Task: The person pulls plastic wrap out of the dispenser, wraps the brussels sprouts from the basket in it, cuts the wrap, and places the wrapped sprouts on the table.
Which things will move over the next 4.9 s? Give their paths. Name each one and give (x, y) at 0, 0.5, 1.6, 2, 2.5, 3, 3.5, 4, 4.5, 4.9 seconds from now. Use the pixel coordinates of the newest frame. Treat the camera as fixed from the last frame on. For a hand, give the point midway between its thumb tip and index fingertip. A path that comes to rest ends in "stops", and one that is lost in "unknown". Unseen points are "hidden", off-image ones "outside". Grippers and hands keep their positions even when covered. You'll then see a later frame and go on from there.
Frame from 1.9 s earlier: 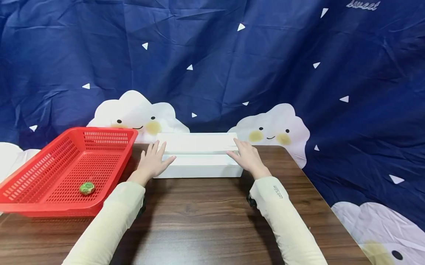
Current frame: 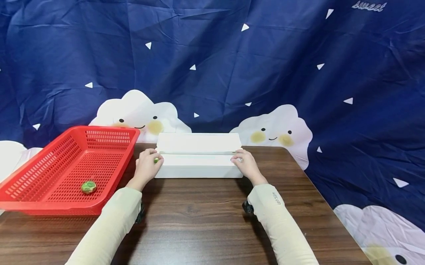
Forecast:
clear plastic wrap sheet: hidden hidden (199, 154) (199, 152) (198, 149) (199, 146) (199, 143) (199, 143) (200, 142) (200, 147)
left hand: (168, 160) (168, 159) (165, 152) (165, 148) (164, 144) (162, 141) (161, 136) (158, 131) (155, 129) (153, 135)
right hand: (237, 160) (237, 157) (238, 149) (240, 146) (242, 144) (244, 141) (247, 138) (250, 135) (253, 134) (256, 141)

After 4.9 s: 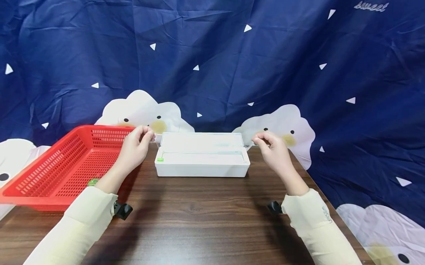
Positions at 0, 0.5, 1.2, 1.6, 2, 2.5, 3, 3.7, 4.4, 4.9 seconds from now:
clear plastic wrap sheet: (203, 145) (203, 154) (203, 179) (203, 187) (203, 191) (202, 193) stops
left hand: (157, 133) (157, 149) (158, 191) (159, 207) (161, 215) (161, 219) (163, 222) (165, 224) (166, 223) (168, 220)
right hand: (258, 140) (261, 156) (259, 194) (256, 207) (253, 215) (250, 221) stops

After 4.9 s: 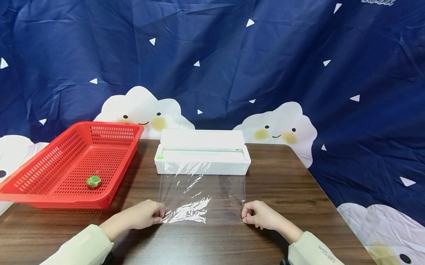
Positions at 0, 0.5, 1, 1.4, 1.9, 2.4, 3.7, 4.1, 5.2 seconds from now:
left hand: (168, 219) (170, 217) (169, 216) (169, 216) (171, 210) (169, 189) (108, 149) (98, 153) unknown

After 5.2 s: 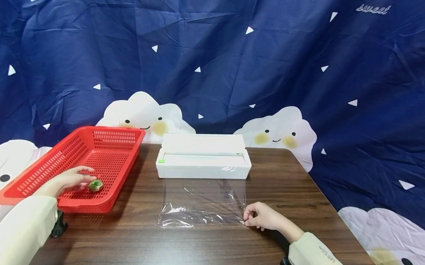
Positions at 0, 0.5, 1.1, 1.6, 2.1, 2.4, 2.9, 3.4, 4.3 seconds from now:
green brussels sprout: (96, 185) hidden hidden (97, 170) (108, 155) (119, 146) (132, 145) (161, 150) (196, 175)

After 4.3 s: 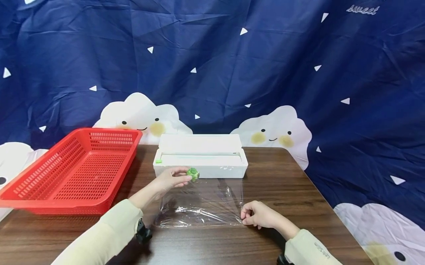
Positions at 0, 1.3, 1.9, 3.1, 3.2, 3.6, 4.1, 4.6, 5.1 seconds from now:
green brussels sprout: (193, 174) (203, 198) stops
left hand: (194, 174) (207, 199) (207, 198) (182, 219) (180, 222) (176, 225) (176, 216) (176, 205) (175, 200)
right hand: (248, 221) (247, 220) (248, 219) (238, 218) (238, 219) (239, 223) (240, 217) (238, 219) (240, 210)

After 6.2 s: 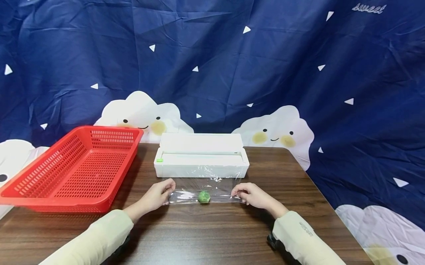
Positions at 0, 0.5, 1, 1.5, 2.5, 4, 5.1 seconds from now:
green brussels sprout: (204, 197) (204, 196) (204, 197) (204, 196) (203, 190) (203, 189) (204, 186)
left hand: (178, 191) (179, 195) (180, 196) (184, 201) (182, 191) (183, 190) (182, 186)
right hand: (240, 194) (239, 196) (236, 203) (236, 201) (238, 190) (236, 192) (236, 187)

